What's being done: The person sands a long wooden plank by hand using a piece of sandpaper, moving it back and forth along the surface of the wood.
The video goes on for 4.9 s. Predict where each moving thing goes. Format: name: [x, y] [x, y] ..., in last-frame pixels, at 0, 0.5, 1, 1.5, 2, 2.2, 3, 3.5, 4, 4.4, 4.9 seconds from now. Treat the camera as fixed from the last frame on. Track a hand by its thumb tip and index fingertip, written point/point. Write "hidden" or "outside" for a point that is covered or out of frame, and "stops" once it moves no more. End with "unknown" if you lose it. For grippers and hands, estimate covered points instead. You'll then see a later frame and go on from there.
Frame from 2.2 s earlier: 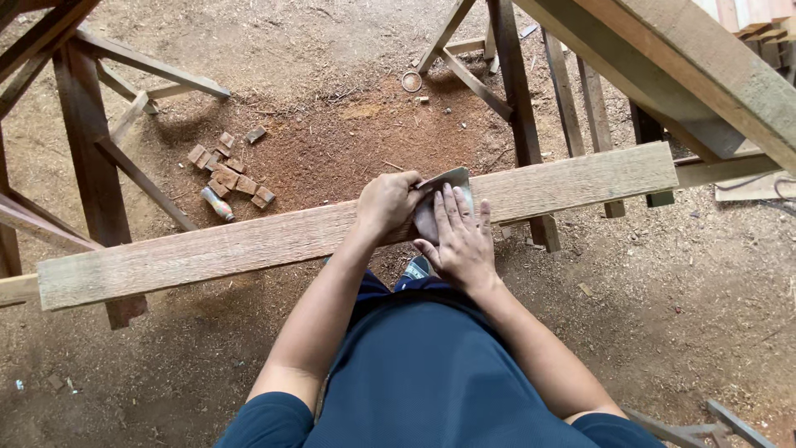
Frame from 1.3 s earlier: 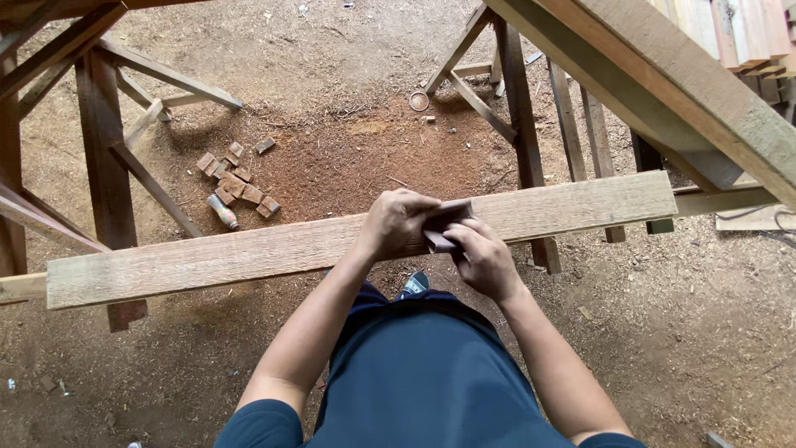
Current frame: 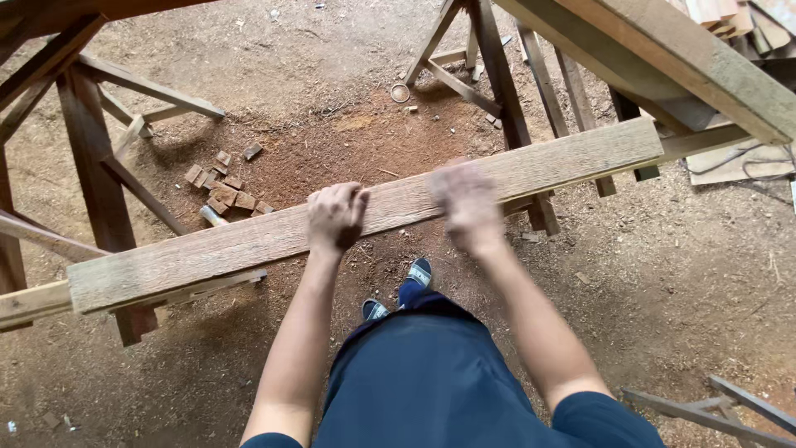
folded piece of sandpaper: [450, 187] [408, 206] [503, 191] [531, 187] [586, 183] [606, 167] [597, 177] [592, 177] [613, 148] [600, 171] [610, 179]
long wooden plank: [371, 210] [375, 216] [397, 217] [405, 208] [414, 207] [417, 200] [426, 203] [417, 206] [422, 210] [424, 203] [427, 204]
left hand: [364, 194]/[357, 194] [396, 239]/[374, 179] [466, 232]/[441, 162] [475, 227]/[451, 166] [524, 221]/[514, 160] [527, 214]/[537, 164] [531, 217]/[527, 152] [544, 211]/[547, 149] [548, 212]/[541, 150] [548, 212]/[544, 151] [550, 213]/[550, 152]
right hand: [458, 192]/[446, 170] [420, 213]/[419, 188] [522, 182]/[508, 182] [555, 164]/[547, 151] [607, 174]/[605, 153] [599, 185]/[593, 159] [606, 175]/[600, 155] [597, 178]/[581, 163] [609, 146]/[599, 138] [617, 164]/[607, 144] [606, 184]/[603, 163]

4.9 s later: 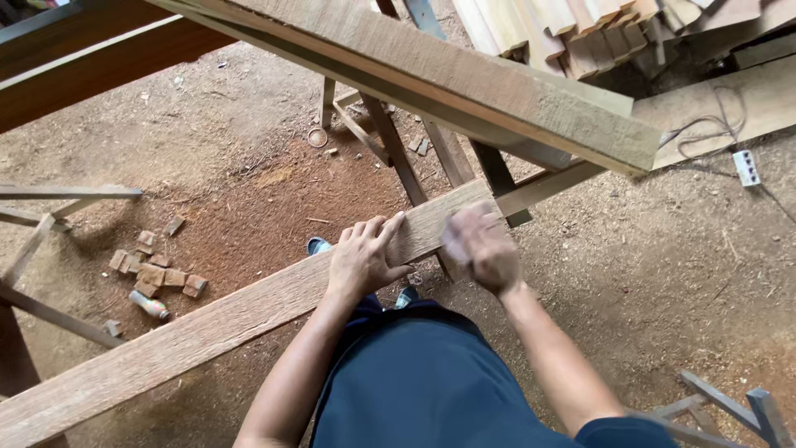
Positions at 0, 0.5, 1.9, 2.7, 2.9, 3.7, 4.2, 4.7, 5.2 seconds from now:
folded piece of sandpaper: [459, 234] [448, 231] [426, 233] [299, 293] [331, 256] [311, 281] [254, 322] [258, 341] [245, 310]
long wooden plank: [246, 312] [243, 317] [204, 331] [189, 336] [181, 337] [193, 340] [204, 331] [213, 339] [172, 349]
left hand: [412, 275]/[398, 211] [415, 275]/[394, 211] [295, 308]/[247, 263] [281, 283]/[253, 257] [274, 291]/[238, 259] [258, 349]/[193, 289] [252, 335]/[196, 291] [258, 344]/[197, 298] [172, 409]/[94, 357]
right hand: [458, 239]/[448, 219] [441, 236]/[430, 214] [414, 239]/[415, 215] [318, 291]/[313, 271] [319, 268]/[327, 244] [301, 286]/[291, 260] [265, 316]/[251, 290] [268, 341]/[261, 312] [243, 321]/[232, 296]

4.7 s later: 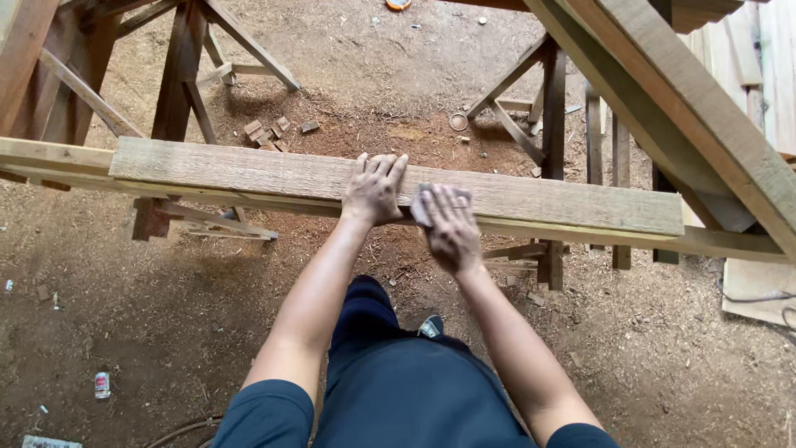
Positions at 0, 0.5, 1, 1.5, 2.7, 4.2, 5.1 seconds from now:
folded piece of sandpaper: [433, 205] [424, 182] [427, 165] [435, 163] [340, 168] [389, 162] [309, 165]
long wooden plank: [392, 188] [369, 173] [373, 164] [358, 162] [351, 167] [360, 169] [387, 179]
left hand: [418, 213]/[403, 150] [336, 218]/[314, 146] [290, 202]/[286, 134] [298, 196]/[289, 128] [296, 194]/[287, 129] [295, 209]/[298, 138] [309, 199]/[312, 152]
right hand: [444, 208]/[447, 186] [419, 189]/[420, 166] [406, 164]/[413, 148] [406, 165]/[422, 150] [333, 177]/[353, 153] [383, 175]/[390, 155] [356, 157]/[368, 152]

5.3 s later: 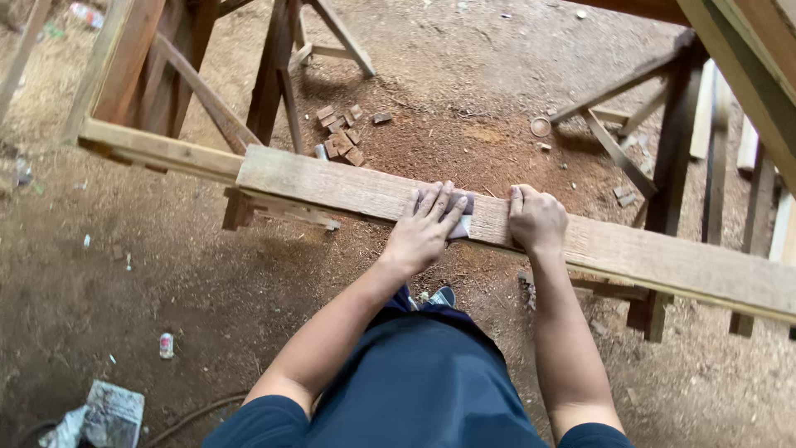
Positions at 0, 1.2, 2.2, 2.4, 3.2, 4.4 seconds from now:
folded piece of sandpaper: [453, 212] [415, 188] [335, 163] [424, 194] [360, 188] [299, 166]
long wooden plank: [529, 228] [525, 216] [533, 214] [534, 210] [552, 217] [513, 226]
left hand: [445, 224]/[467, 193] [412, 192]/[417, 185] [349, 177]/[346, 159] [413, 201]/[418, 183] [340, 192]/[353, 184] [302, 188]/[304, 163]
right hand: [514, 187]/[514, 195] [515, 190]/[517, 186] [513, 190]/[520, 184] [514, 193]/[526, 173] [546, 190]/[556, 203] [465, 187]/[485, 162]

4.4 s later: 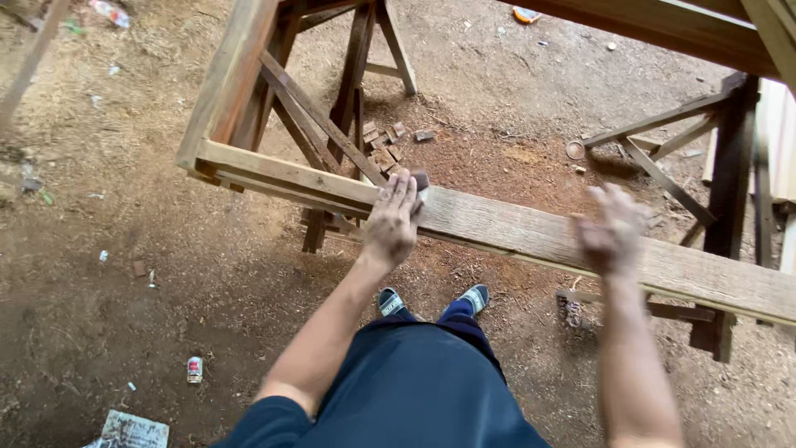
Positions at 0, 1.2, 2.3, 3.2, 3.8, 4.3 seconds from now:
folded piece of sandpaper: [414, 187] [430, 170] [451, 211] [530, 229] [522, 220] [472, 214]
long wooden plank: [628, 255] [627, 251] [635, 252] [651, 247] [670, 253] [660, 246]
left hand: [419, 209]/[417, 184] [426, 190]/[430, 163] [469, 246]/[474, 215] [396, 229]/[418, 172] [431, 229]/[443, 180] [447, 248]/[451, 173]
right hand: [576, 215]/[592, 192] [509, 208]/[512, 191] [467, 227]/[482, 182] [495, 234]/[527, 199] [505, 217]/[516, 195] [456, 217]/[483, 180]

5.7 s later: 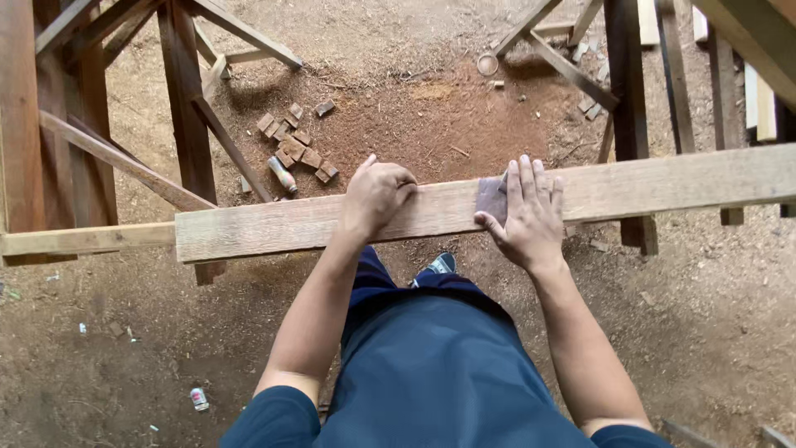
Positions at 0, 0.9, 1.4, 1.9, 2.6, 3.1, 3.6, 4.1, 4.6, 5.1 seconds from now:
folded piece of sandpaper: [501, 199] [426, 204] [426, 201] [570, 177] [511, 185] [592, 184] [730, 178] [760, 162] [629, 197] [637, 190]
long wooden plank: [495, 204] [528, 185] [518, 188] [502, 197] [509, 201] [520, 207] [586, 202] [595, 191] [582, 203] [592, 196]
left hand: [415, 186]/[413, 177] [388, 186]/[384, 184] [395, 177]/[390, 173] [408, 189]/[396, 183] [447, 230]/[435, 169] [453, 251]/[462, 187] [472, 248]/[478, 202] [554, 225]/[532, 175] [556, 232]/[543, 163] [565, 230]/[546, 164]
right hand: [478, 212]/[520, 163] [423, 210]/[437, 167] [433, 209]/[442, 184] [552, 172]/[582, 143] [511, 207]/[510, 190] [583, 169]/[600, 150] [689, 165]/[721, 147] [735, 166]/[754, 140] [616, 213]/[633, 170] [625, 197]/[641, 166]

